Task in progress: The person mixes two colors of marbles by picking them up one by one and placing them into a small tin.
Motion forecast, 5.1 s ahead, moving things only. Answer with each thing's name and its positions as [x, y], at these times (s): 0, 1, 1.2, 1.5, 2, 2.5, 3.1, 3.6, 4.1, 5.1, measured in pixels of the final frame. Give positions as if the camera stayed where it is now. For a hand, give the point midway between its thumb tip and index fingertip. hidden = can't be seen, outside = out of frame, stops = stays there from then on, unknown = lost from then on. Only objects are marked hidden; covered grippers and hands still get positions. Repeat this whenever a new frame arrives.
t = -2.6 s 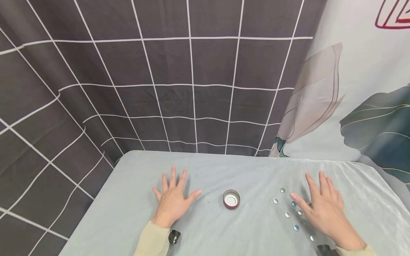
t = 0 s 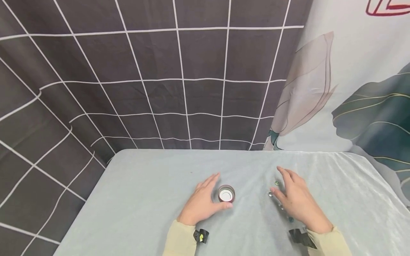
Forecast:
small round dark red tin: [226, 194] [228, 195] [228, 195] [230, 195] [234, 194] stops
clear glass marble: [270, 194] [270, 194] [270, 194] [270, 194] [270, 193] [266, 189] [263, 188] [258, 186] [254, 185] [244, 190]
left hand: [228, 189] [234, 196] [235, 196] [235, 196] [239, 196] stops
right hand: [278, 179] [272, 195] [273, 196] [273, 196] [274, 196] [270, 190] [266, 189] [262, 187] [258, 186] [246, 192]

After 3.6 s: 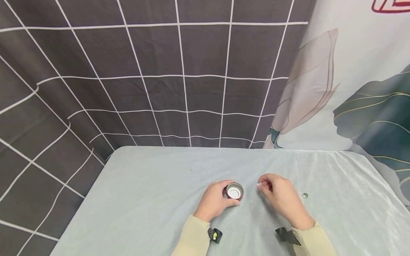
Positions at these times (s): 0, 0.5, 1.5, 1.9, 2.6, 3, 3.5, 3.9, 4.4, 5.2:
clear glass marble: [259, 184] [254, 184] [244, 188] [241, 189] [240, 191] [238, 193] [237, 194] stops
right hand: [263, 185] [258, 185] [247, 190] [244, 191] [243, 193] [241, 194] [241, 196] [240, 196] [240, 196] [243, 193]

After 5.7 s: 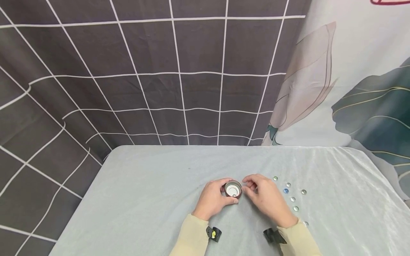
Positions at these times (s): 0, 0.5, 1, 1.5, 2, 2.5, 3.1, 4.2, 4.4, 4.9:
right hand: [247, 187] [255, 181] [264, 179] [271, 177] [275, 177] [278, 178] [280, 180] [280, 183] [280, 182] [278, 180]

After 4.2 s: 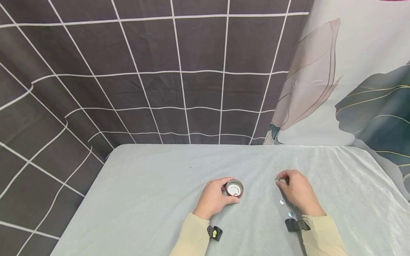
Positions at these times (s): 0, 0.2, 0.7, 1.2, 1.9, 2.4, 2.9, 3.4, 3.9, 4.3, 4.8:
greenish glass marble: [277, 178] [278, 178] [277, 177] [276, 175] [270, 174] [265, 173] [262, 174] [259, 174] [255, 175] [251, 177] [246, 180]
right hand: [282, 182] [282, 182] [280, 179] [279, 177] [273, 174] [268, 174] [264, 174] [261, 175] [257, 176] [253, 180] [249, 182]

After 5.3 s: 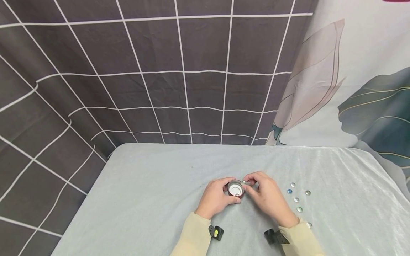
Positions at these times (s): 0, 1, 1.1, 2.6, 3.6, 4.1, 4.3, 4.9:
greenish glass marble: [244, 182] [239, 186] [238, 186] [236, 190] [235, 191] stops
right hand: [247, 185] [242, 189] [241, 189] [238, 194] [239, 192] [242, 188] [244, 186] [257, 179]

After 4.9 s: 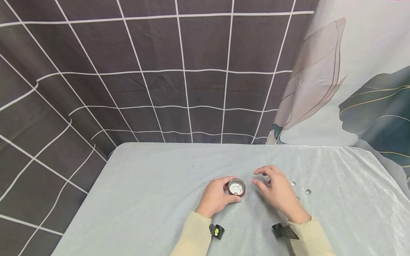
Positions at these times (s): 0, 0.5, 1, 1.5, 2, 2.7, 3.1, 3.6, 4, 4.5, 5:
right hand: [257, 178] [269, 175] [277, 174] [285, 173] [290, 174] [294, 178] [295, 182] [298, 182] [299, 184] stops

